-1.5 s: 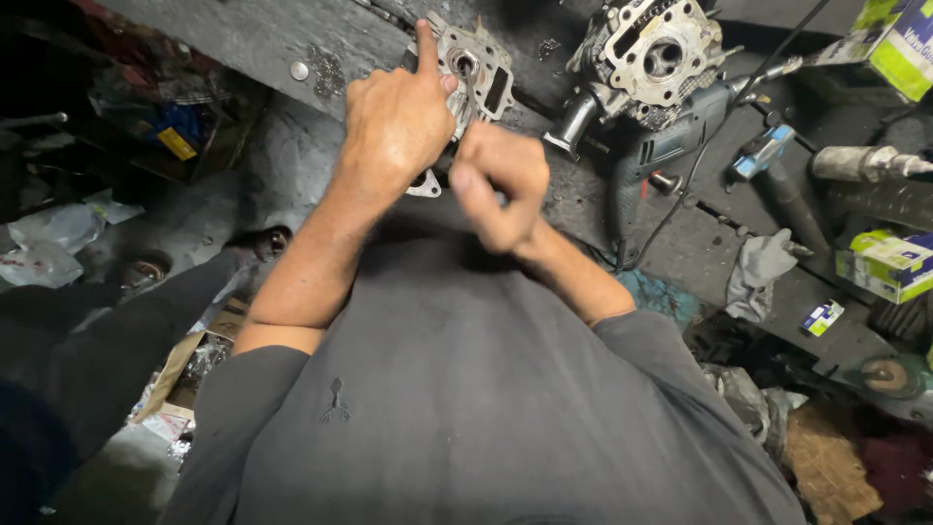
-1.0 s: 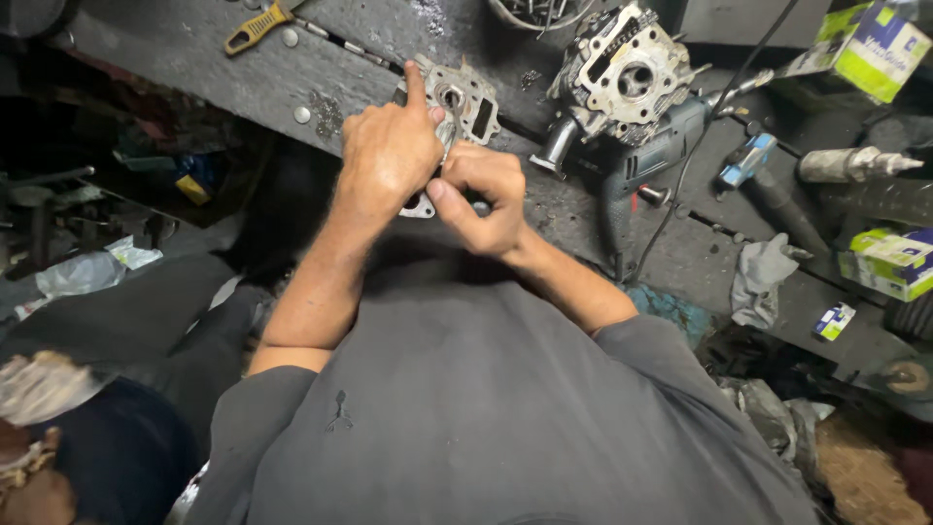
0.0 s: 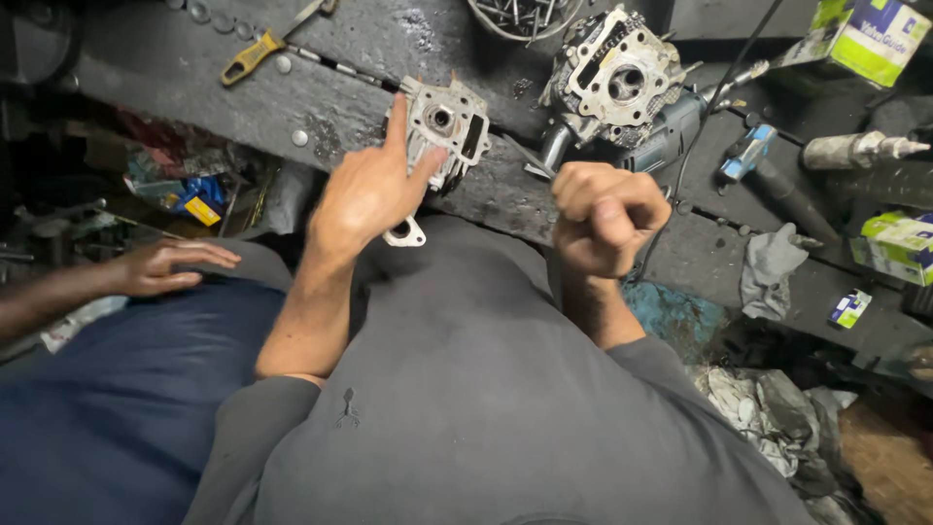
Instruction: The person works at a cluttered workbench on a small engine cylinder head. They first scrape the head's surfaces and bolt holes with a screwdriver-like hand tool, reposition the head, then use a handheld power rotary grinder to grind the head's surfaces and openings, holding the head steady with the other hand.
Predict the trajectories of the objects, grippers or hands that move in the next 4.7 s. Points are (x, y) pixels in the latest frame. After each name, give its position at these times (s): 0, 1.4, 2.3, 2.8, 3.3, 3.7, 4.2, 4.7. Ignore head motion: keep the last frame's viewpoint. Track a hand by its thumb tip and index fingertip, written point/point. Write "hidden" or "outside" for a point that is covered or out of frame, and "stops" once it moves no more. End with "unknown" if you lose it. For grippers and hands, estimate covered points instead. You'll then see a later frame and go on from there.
finned cylinder head with silver intake pipe: (443, 128) (410, 143) (455, 125) (455, 127) (442, 116) (434, 115) (440, 128) (460, 167)
long screwdriver with green handle: (536, 160) (489, 108) outside outside outside (431, 35) (602, 208) (601, 240)
left hand: (442, 164)/(389, 95) (395, 195)/(349, 96) (412, 174)/(386, 105) (401, 170)/(383, 104) (419, 170)/(371, 85) (401, 169)/(368, 64) (487, 144)/(486, 94) (472, 168)/(460, 174)
right hand: (599, 207)/(600, 215) (559, 174)/(559, 195) outside outside outside (354, 115)/(351, 103) (648, 253)/(662, 249) (650, 296)/(664, 287)

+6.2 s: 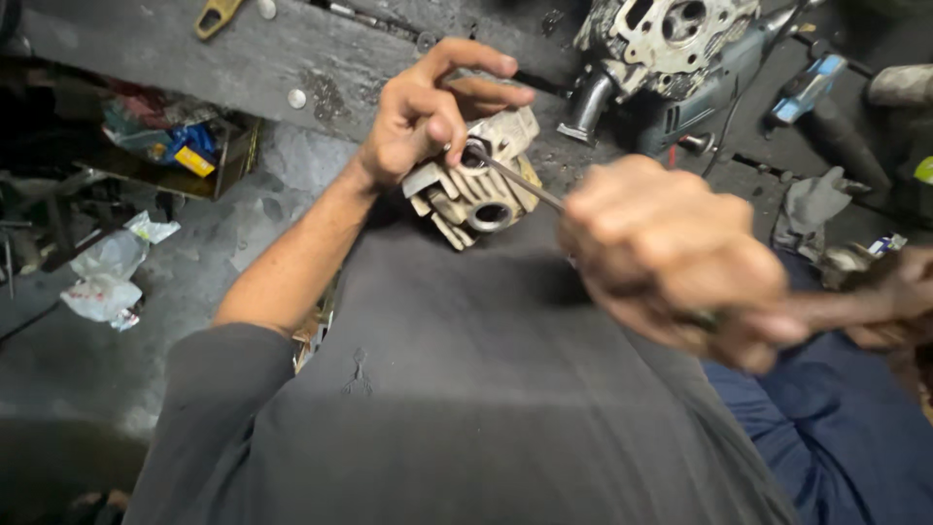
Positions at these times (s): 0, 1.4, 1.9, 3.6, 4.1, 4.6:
finned cylinder head with silver intake pipe: (472, 178) (490, 176) (496, 185) (439, 163) (418, 113) (411, 66)
long screwdriver with green handle: (547, 197) (665, 244) (649, 210) hidden hidden hidden
left hand: (436, 121)/(451, 155) (443, 133)/(462, 152) (451, 144)/(473, 159) (356, 83)/(386, 64) (300, 15)/(330, 25) outside
right hand: (853, 404)/(750, 365) (846, 399)/(774, 338) outside/(821, 334) outside (440, 264)/(446, 117) (448, 75)/(452, 30)

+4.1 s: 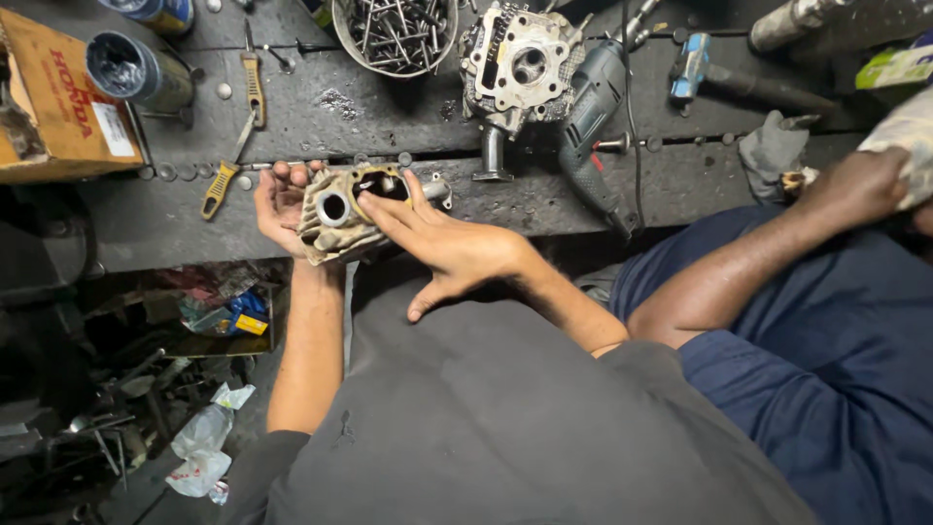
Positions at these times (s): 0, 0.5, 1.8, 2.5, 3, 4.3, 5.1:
finned cylinder head with silver intake pipe: (357, 209) (335, 176) (377, 170) (375, 166) (380, 176) stops
gray-blue power drill with grinding bit: (592, 105) (592, 105) (592, 105) (659, 119) (580, 253) (511, 309) (520, 364)
left hand: (261, 177)/(282, 175) (256, 123)/(267, 98) (360, 128)/(362, 110) (322, 136)/(319, 107) (406, 175)/(443, 125) (436, 217)/(491, 217) (450, 284)/(498, 273)
right hand: (409, 319)/(365, 200) (369, 174)/(373, 144) (550, 194)/(598, 160) (611, 183)/(661, 141) (544, 312)/(586, 269) (500, 297)/(566, 264) (513, 349)/(522, 285)

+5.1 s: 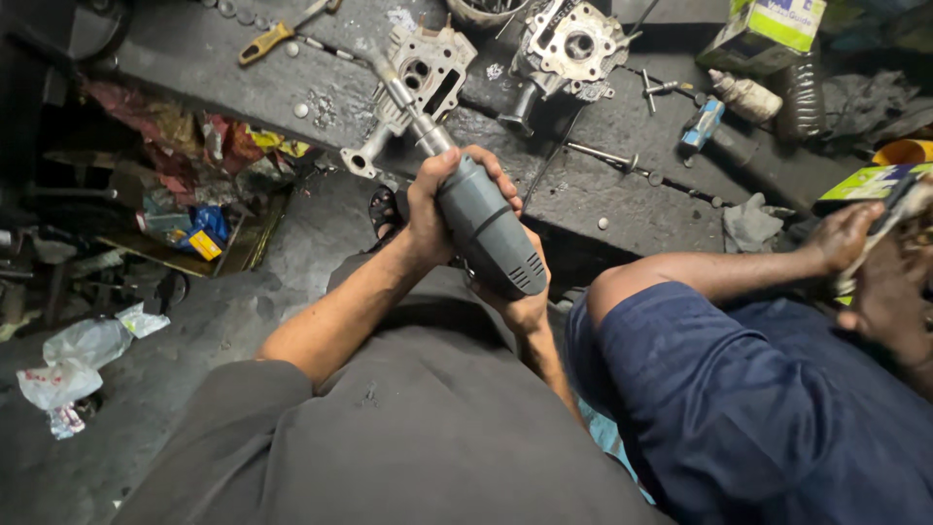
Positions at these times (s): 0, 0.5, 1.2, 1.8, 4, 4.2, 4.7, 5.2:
finned cylinder head with silver intake pipe: (426, 73) (426, 73) (426, 73) (426, 73) (402, 120) (404, 129) (401, 119) (387, 113)
gray-blue power drill with grinding bit: (488, 226) (475, 241) (356, 171) (279, 113) (471, 206) (459, 183) (433, 104) (369, 1)
left hand: (448, 151)/(493, 171) (435, 176)/(476, 192) (303, 91)/(353, 115) (238, 48)/(290, 74) (359, 26)/(358, 46) (375, 27)/(367, 48) (363, 19)/(357, 43) (342, 12)/(340, 36)
right hand: (472, 281)/(503, 223) (466, 293)/(480, 260) (378, 244)/(390, 212) (296, 209)/(335, 139) (484, 289)/(514, 216) (487, 270)/(505, 191) (500, 193)/(487, 105) (452, 72)/(428, 11)

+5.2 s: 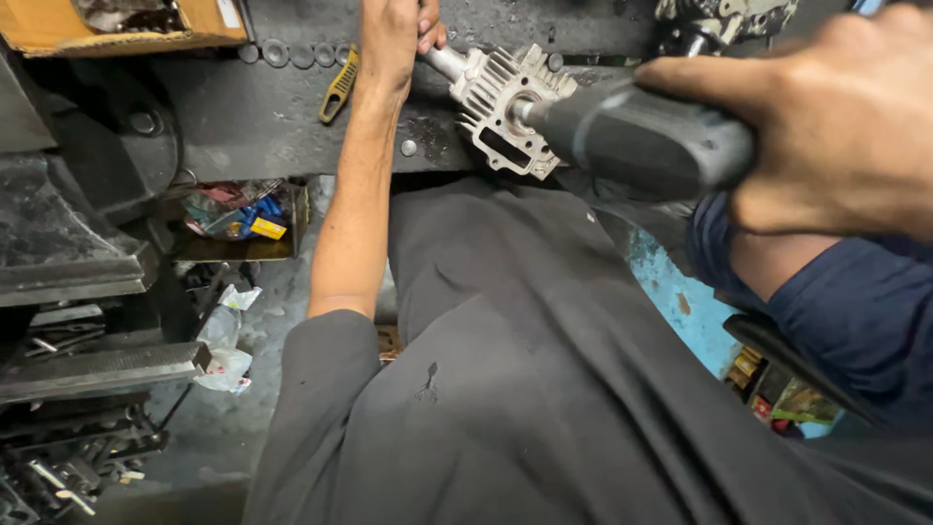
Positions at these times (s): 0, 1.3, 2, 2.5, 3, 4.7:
finned cylinder head with silver intake pipe: (510, 109) hidden (511, 110) (506, 107) (516, 102) (491, 102)
gray-blue power drill with grinding bit: (641, 139) (656, 228) (630, 220) (676, 207) (672, 227) (640, 125)
right hand: (728, 175)/(661, 70) (665, 288)/(689, 205) (697, 285)/(663, 176) (700, 286)/(715, 177) (676, 298)/(710, 204) (709, 184)/(636, 84)

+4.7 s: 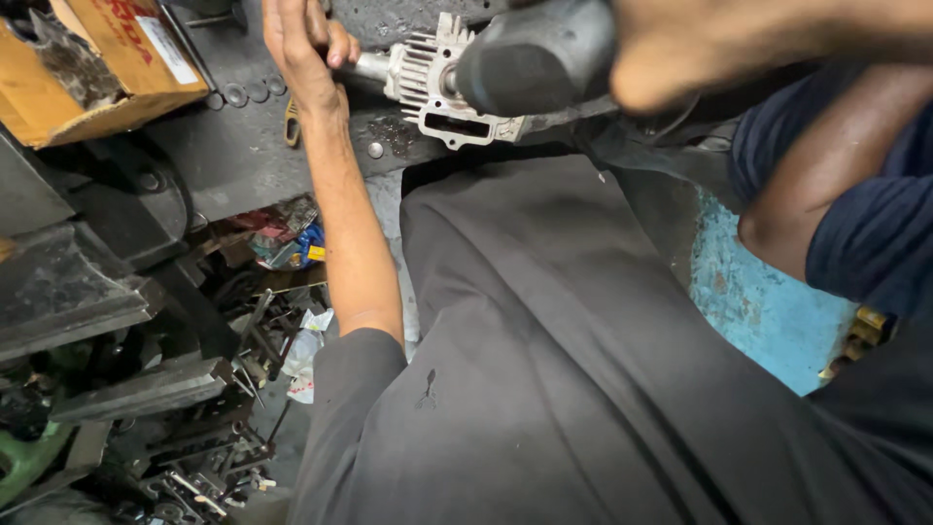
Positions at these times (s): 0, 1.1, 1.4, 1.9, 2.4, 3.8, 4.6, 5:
finned cylinder head with silver intake pipe: (445, 85) (461, 95) (457, 93) (449, 90) (474, 94) (464, 88) stops
gray-blue power drill with grinding bit: (532, 61) (641, 137) (615, 136) (513, 99) (554, 66) (665, 98) (474, 171) (562, 191)
left hand: outside/(301, 7) (320, 45)/(359, 55) (299, 48)/(362, 65) (328, 40)/(362, 60) (361, 78)/(374, 95) (322, 25)/(350, 65) (322, 26)/(337, 33) (324, 22)/(335, 17)
right hand: (627, 104)/(517, 20) (693, 212)/(667, 90) (691, 190)/(619, 77) (543, 161)/(489, 42) (584, 158)/(559, 49) (713, 185)/(697, 68) (567, 183)/(473, 92) (636, 246)/(587, 132)

